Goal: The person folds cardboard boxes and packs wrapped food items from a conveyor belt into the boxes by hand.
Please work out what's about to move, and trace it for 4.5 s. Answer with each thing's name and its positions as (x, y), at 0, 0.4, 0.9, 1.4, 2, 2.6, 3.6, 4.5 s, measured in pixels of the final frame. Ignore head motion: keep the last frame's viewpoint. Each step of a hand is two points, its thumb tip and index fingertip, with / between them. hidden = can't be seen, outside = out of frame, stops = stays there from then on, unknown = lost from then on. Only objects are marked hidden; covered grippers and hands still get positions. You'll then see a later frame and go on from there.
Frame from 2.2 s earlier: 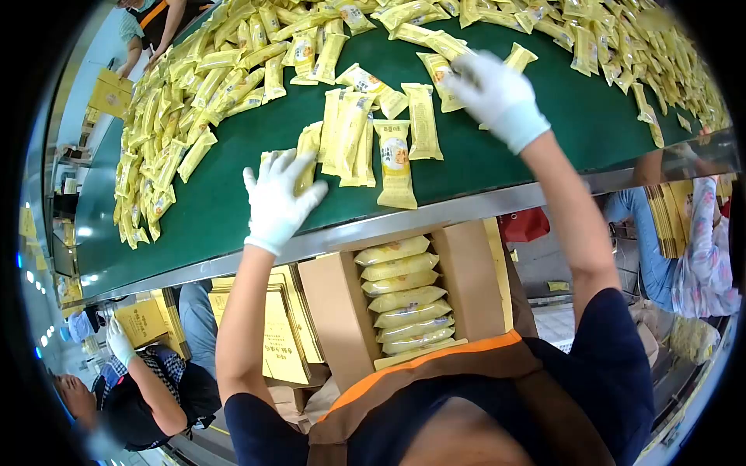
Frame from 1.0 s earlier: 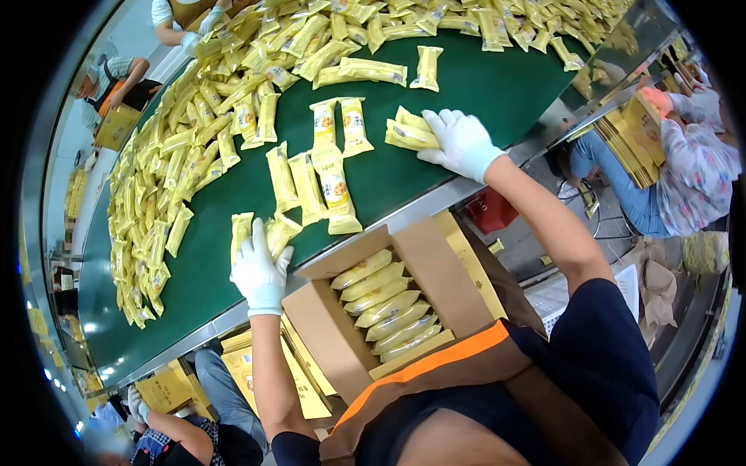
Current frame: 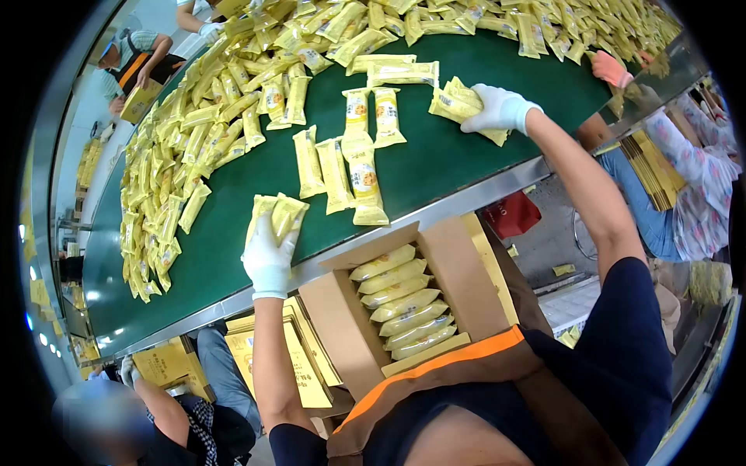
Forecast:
bunch of yellow snack packets: (276, 221) (265, 226) (276, 226) (269, 222) (325, 152) (268, 214) (409, 295) (403, 266)
bunch of yellow snack packets: (464, 107) (386, 84) (476, 119) (469, 134) (466, 135) (468, 121) (405, 357) (424, 327)
left hand: (292, 228)/(268, 212) (289, 230)/(270, 208) (288, 251)/(257, 216) (287, 245)/(248, 215) (346, 163)/(308, 131) (288, 240)/(234, 202) (398, 331)/(414, 259) (414, 314)/(421, 292)
right hand: (461, 125)/(466, 92) (396, 107)/(389, 69) (480, 140)/(477, 93) (482, 162)/(478, 115) (484, 160)/(481, 117) (477, 148)/(478, 99) (430, 369)/(387, 350) (442, 345)/(405, 333)

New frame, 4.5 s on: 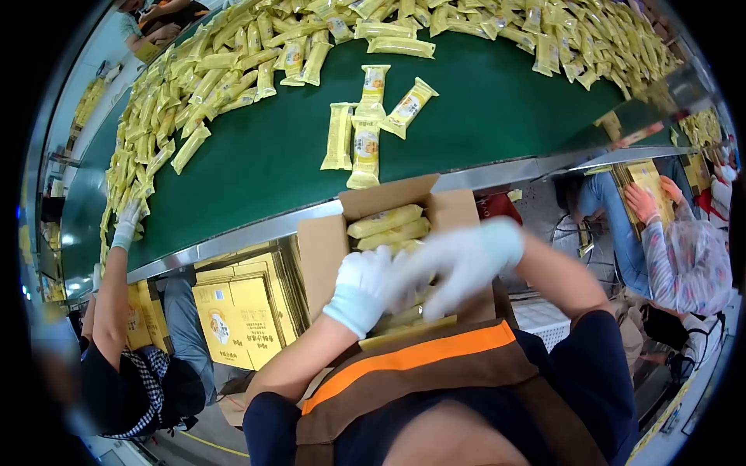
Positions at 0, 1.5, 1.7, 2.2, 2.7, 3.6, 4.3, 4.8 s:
yellow cardboard box: (394, 259) (394, 259) (394, 259) (394, 259) (394, 259) (361, 267) hidden hidden
yellow cardboard box: hidden hidden hidden hidden hidden (451, 361) (390, 255) (383, 270)
bunch of yellow snack packets: hidden (295, 146) (304, 157) (246, 172) (429, 237) hidden hidden hidden
bunch of yellow snack packets: hidden (400, 116) (420, 139) (416, 193) (390, 307) hidden hidden hidden
left hand: (393, 280)/(403, 260) (286, 171)/(288, 136) (304, 181)/(291, 145) (260, 173)/(259, 147) (403, 263)/(426, 212) (287, 246)/(299, 215) (349, 274)/(329, 248) (321, 276)/(300, 258)
right hand: (425, 301)/(389, 287) (411, 123)/(416, 108) (433, 152)/(429, 121) (442, 230)/(418, 171) (431, 329)/(404, 320) (431, 327)/(430, 310) unknown

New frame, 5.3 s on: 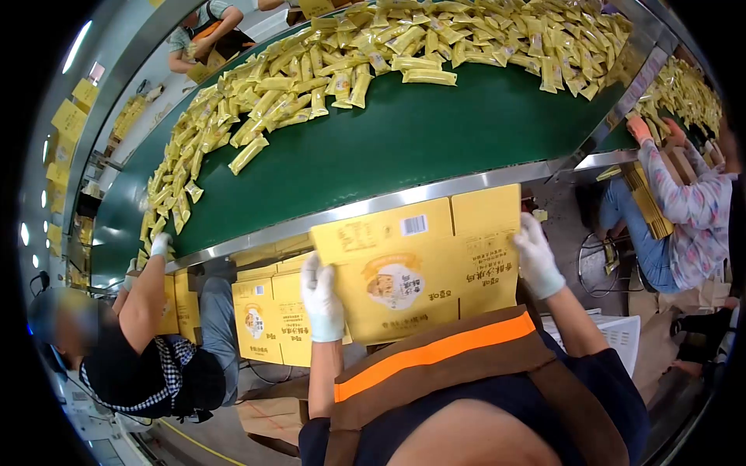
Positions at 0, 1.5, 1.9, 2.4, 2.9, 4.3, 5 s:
yellow cardboard box: (417, 266) (444, 255) (422, 272) (414, 256) (426, 282) (395, 289) (390, 263)
left hand: (332, 268)/(320, 246) (293, 296)/(330, 234) (370, 279)/(400, 276) (373, 244)/(382, 212) (399, 246)/(414, 202) (270, 250)/(305, 221) (370, 259)/(370, 223)
right hand: (515, 237)/(509, 213) (497, 198)/(506, 203) (448, 211)/(465, 211) (429, 289)/(444, 276) (477, 261)/(470, 222) (474, 274)/(448, 240) (395, 273)/(390, 245)

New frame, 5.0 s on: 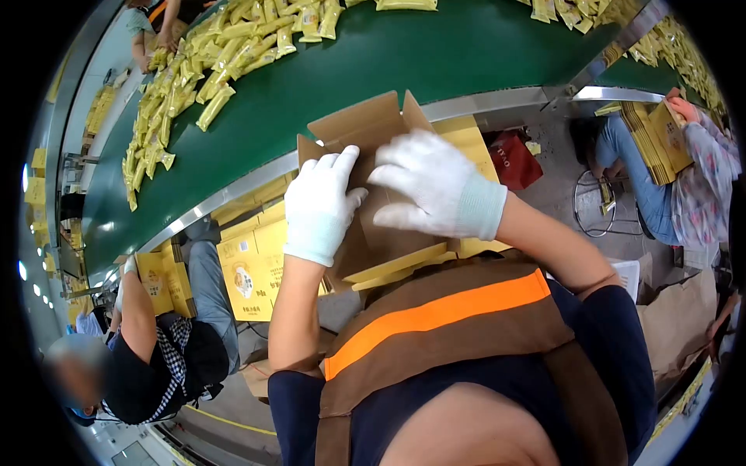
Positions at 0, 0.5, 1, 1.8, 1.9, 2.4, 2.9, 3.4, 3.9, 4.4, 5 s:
bunch of yellow snack packets: hidden hidden hidden hidden hidden hidden hidden hidden (342, 84) (346, 90) (391, 43)
bunch of yellow snack packets: hidden hidden hidden hidden hidden hidden hidden hidden hidden (452, 58) (370, 108)
left hand: (352, 195)/(349, 155) (338, 180)/(326, 141) (336, 190)/(331, 158) (261, 118)/(237, 109) (250, 116)/(224, 115) (309, 91)/(296, 74) (316, 106)/(309, 87) (326, 104)/(303, 73) (322, 80)/(319, 61) (331, 112)/(336, 77) (404, 61)/(380, 22)
right hand: (381, 208)/(373, 176) (422, 163)/(407, 127) (397, 217)/(393, 162) outside outside (332, 32)/(330, 24) (271, 37)/(271, 24) outside (382, 20)/(381, 6) (459, 66)/(465, 54) (393, 104)/(382, 96)

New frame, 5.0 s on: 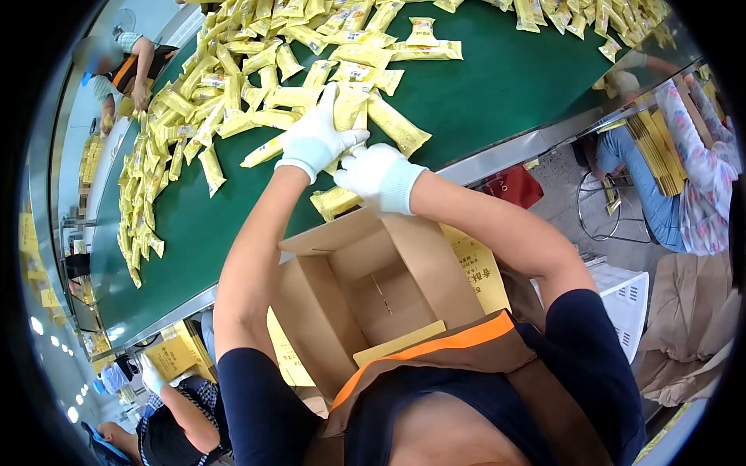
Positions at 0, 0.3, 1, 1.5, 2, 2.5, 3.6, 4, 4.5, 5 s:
bunch of yellow snack packets: (349, 112) (320, 139) (307, 187) (313, 177) (321, 189) (329, 142) (356, 132) (353, 151) (206, 242) (388, 274)
bunch of yellow snack packets: (338, 200) (394, 161) (445, 149) (388, 150) (409, 132) (341, 49) (422, 89) (367, 98) (349, 309) (375, 341)
left hand: (366, 136)/(332, 85) (308, 171)/(306, 140) (304, 215)/(293, 177) (313, 199)/(306, 172) (326, 222)/(306, 169) (331, 178)/(317, 131) (358, 170)/(347, 105) (356, 186)/(340, 110) (197, 287)/(212, 200) (378, 309)/(390, 238)
right hand: (363, 192)/(350, 181) (417, 168)/(411, 151) (461, 176)/(452, 128) (413, 171)/(393, 134) (426, 163)/(415, 106) (319, 57)/(334, 57) (428, 113)/(438, 70) (372, 121)/(364, 78) (388, 314)/(322, 285) (390, 345)/(363, 329)

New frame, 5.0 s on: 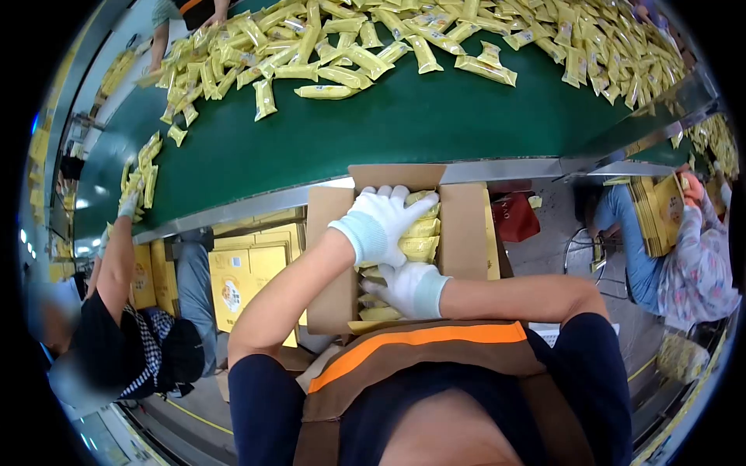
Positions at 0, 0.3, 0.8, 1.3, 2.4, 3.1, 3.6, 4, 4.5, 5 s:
bunch of yellow snack packets: (417, 227) (415, 230) (422, 229) (403, 218) stops
bunch of yellow snack packets: (378, 297) (383, 296) (394, 299) (408, 274) stops
bunch of yellow snack packets: hidden hidden hidden hidden (369, 153) (343, 138) (344, 157) (372, 96) (381, 130) (391, 98)
bunch of yellow snack packets: hidden hidden hidden hidden (439, 70) (475, 93) (494, 51) (479, 85) (408, 66) (481, 117)
left hand: (397, 259)/(430, 195) (398, 258)/(424, 199) (407, 230)/(435, 202) (351, 117)/(358, 84) (351, 147)/(371, 132) (339, 160)/(332, 129) (329, 177)/(337, 137) (363, 121)/(363, 79) (364, 154)/(379, 107) (390, 127)/(383, 73)
right hand: (391, 304)/(367, 284) (399, 315)/(371, 283) (378, 293)/(373, 284) (464, 45)/(449, 45) (440, 86)/(453, 72) (484, 103)/(489, 92) (488, 34)/(494, 44) (480, 101)/(487, 75) (395, 70)/(407, 64) (485, 139)/(494, 102)

